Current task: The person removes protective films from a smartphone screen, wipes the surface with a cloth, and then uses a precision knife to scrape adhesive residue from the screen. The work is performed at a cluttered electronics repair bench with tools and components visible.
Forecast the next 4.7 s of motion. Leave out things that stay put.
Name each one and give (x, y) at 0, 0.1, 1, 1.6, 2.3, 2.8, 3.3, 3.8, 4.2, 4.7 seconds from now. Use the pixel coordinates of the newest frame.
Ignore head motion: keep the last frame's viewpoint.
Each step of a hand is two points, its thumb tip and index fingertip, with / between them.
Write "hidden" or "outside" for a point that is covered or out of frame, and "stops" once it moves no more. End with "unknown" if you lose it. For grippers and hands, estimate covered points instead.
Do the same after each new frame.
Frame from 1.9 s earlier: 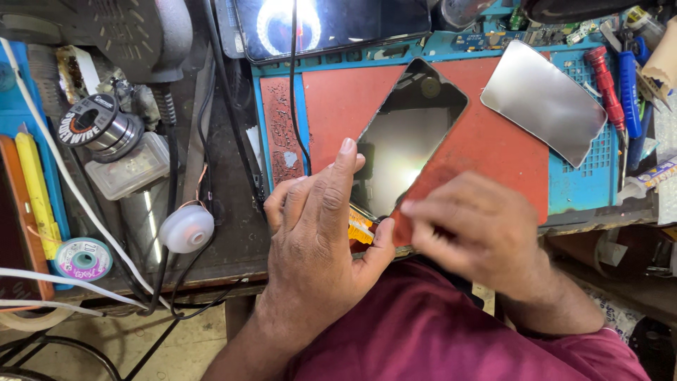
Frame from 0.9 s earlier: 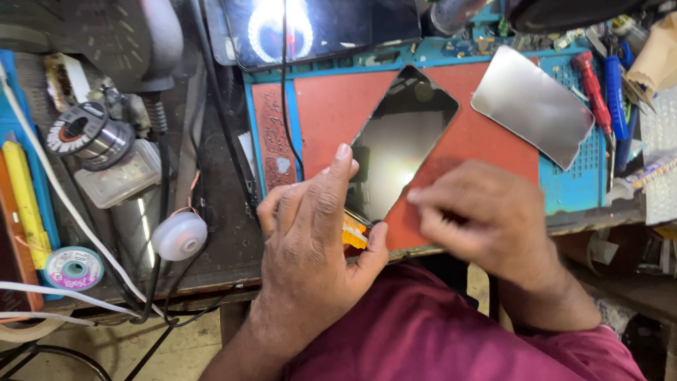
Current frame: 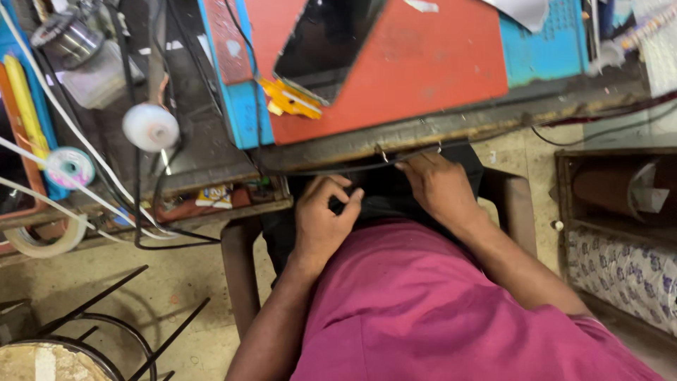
wooden drawer with metal handle: (410, 148) (412, 157) (432, 189) (444, 229) (444, 229) (430, 191) (433, 174) (427, 160) (409, 148) hidden
blue pen-shaped rotary tool: hidden hidden (452, 163) (452, 163) (485, 251) (532, 180) (491, 213) (492, 179) (483, 154) (500, 199)
left hand: (360, 194)/(343, 200) (356, 205)/(341, 214) (365, 241)/(363, 238) (372, 270)/(376, 267) (404, 266)/(415, 245) (369, 266)/(363, 256) (350, 223)/(331, 241) (348, 194)/(330, 223) (324, 173)/(324, 194) (432, 219)/(426, 173)
right hand: (400, 167)/(406, 165) (412, 178)/(408, 169) (420, 253)/(427, 243) (456, 308)/(455, 299) (505, 284)/(515, 277) (545, 188)/(530, 178) (485, 233)/(478, 189) (476, 170)/(487, 165) (471, 145)/(481, 135) (563, 205)/(502, 191)

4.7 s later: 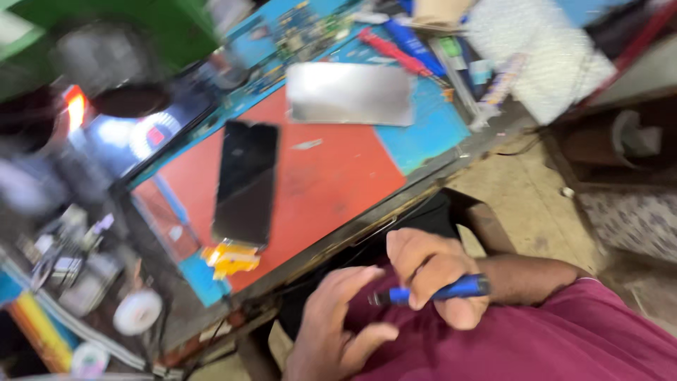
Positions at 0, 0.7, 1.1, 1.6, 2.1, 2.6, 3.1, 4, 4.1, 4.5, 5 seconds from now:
black phone screen with orange flex cable: (245, 185) (245, 185) (245, 185) (245, 185) (245, 185) (245, 185) (245, 185) (247, 169) (248, 169) (257, 183) (257, 184)
blue pen-shaped rotary tool: (432, 291) (367, 246) (363, 256) (375, 251) (379, 248) (386, 266) (423, 162) (386, 139) (383, 135) (395, 168) (392, 171)
left hand: (384, 322)/(364, 287) (314, 266)/(298, 256) (316, 283)/(298, 272) (326, 281)/(310, 269) (331, 276)/(313, 265) (323, 294)/(303, 279) (280, 239)/(181, 212) (261, 236)/(182, 202) (257, 235)/(182, 199) stops
right hand: (459, 318)/(418, 303) (377, 258)/(355, 239) (367, 265)/(349, 252) (381, 258)/(366, 244) (385, 256)/(370, 241) (399, 295)/(378, 245) (374, 175)/(352, 163) (316, 140)/(309, 121) (314, 136)/(307, 121) (340, 166)/(339, 142) (338, 169)/(339, 147)

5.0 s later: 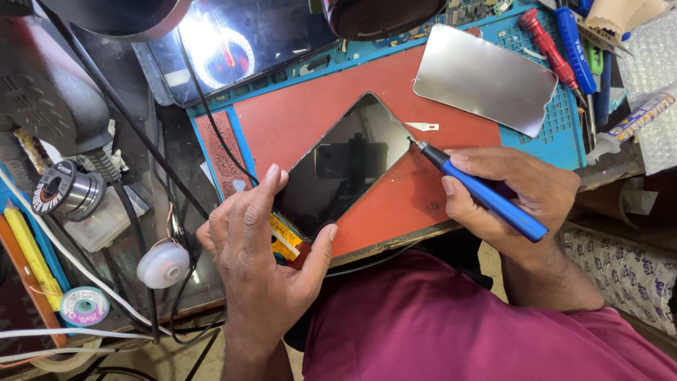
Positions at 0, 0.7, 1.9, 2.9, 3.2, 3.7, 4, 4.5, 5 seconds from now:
blue pen-shaped rotary tool: (481, 190) (475, 193) (458, 205) (430, 226) (419, 234) (398, 251) (388, 262) (385, 268) (391, 272)
left hand: (330, 230)/(273, 168) (331, 231)/(273, 169) (333, 229)/(273, 168) (336, 227)/(274, 169) (336, 228)/(273, 169) (298, 256)/(257, 171) (300, 255)/(258, 171) stops
right hand: (447, 179)/(463, 157) (440, 182)/(455, 160) (423, 190)/(438, 170) (399, 215)/(407, 195) (390, 222)/(395, 204) (369, 239)/(370, 221) (360, 259)/(355, 236) (357, 267)/(349, 244) (361, 265)/(357, 247)

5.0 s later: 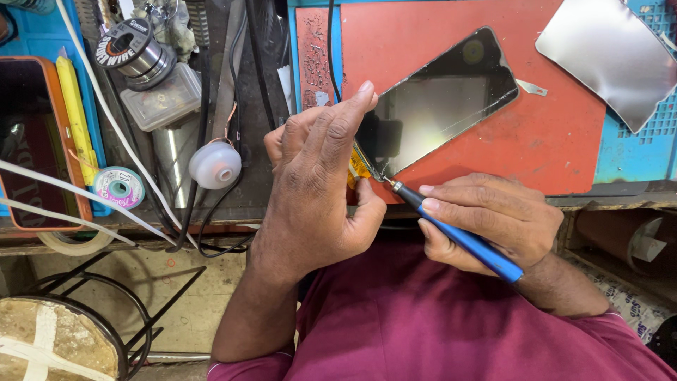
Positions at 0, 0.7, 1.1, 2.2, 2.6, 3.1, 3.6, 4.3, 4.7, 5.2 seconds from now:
blue pen-shaped rotary tool: (456, 232) (463, 224) (459, 224) (471, 225) (468, 222) (469, 226) (473, 225) (476, 215) (479, 216) (483, 218)
right hand: (420, 220)/(429, 198) (428, 217)/(437, 189) (424, 215)/(432, 189) (435, 213)/(446, 189) (433, 210)/(445, 187) (433, 213)/(446, 190) (438, 208)/(450, 187) (444, 199)/(457, 180) (446, 198)/(459, 181) (451, 202)/(465, 184)

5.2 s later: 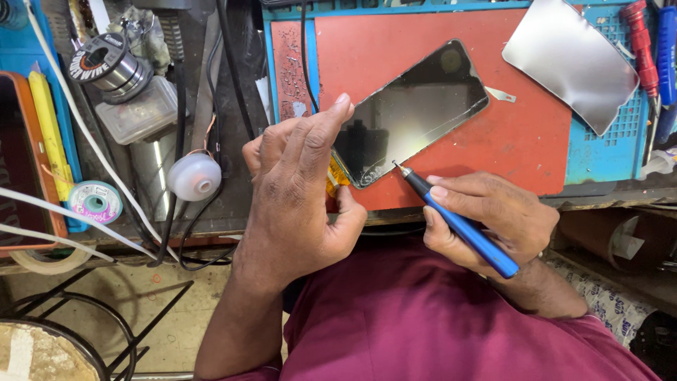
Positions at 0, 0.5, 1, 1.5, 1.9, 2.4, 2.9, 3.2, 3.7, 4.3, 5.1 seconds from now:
blue pen-shaped rotary tool: (458, 220) (468, 212) (478, 207) (491, 202) (492, 206) (509, 193) (533, 179) (531, 182) (528, 175) (499, 190) (492, 181)
right hand: (428, 205)/(440, 187) (436, 198)/(452, 178) (445, 191)/(463, 169) (455, 186)/(474, 163) (458, 194)/(475, 171) (475, 178)/(492, 154) (500, 166)/(520, 140) (497, 166)/(517, 143) (496, 163)/(518, 139) (469, 175)/(486, 155) (459, 170)/(477, 144)

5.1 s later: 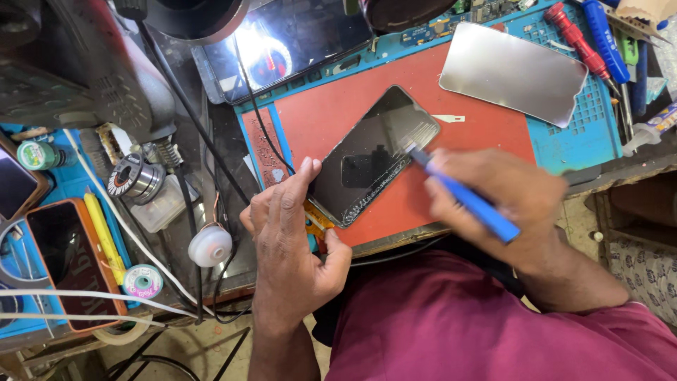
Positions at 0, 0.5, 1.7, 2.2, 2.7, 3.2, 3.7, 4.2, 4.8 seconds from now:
blue pen-shaped rotary tool: (463, 193) (456, 184) (413, 180) (421, 158) (402, 187) (378, 205) (375, 217) (388, 217) (391, 246)
left hand: (329, 239)/(305, 162) (331, 239)/(306, 161) (330, 237)/(304, 161) (327, 238)/(301, 162) (330, 232)/(273, 159) (330, 233)/(259, 166) (333, 236)/(265, 165) (334, 237)/(270, 166) (332, 238)/(262, 167)
right hand: (433, 188)/(440, 163) (428, 182)/(433, 150) (392, 176)/(391, 147) (399, 162)/(403, 135) (377, 182)/(380, 154) (357, 199)/(355, 171) (355, 214)/(350, 189) (366, 207)/(364, 184) (372, 241)/(361, 221)

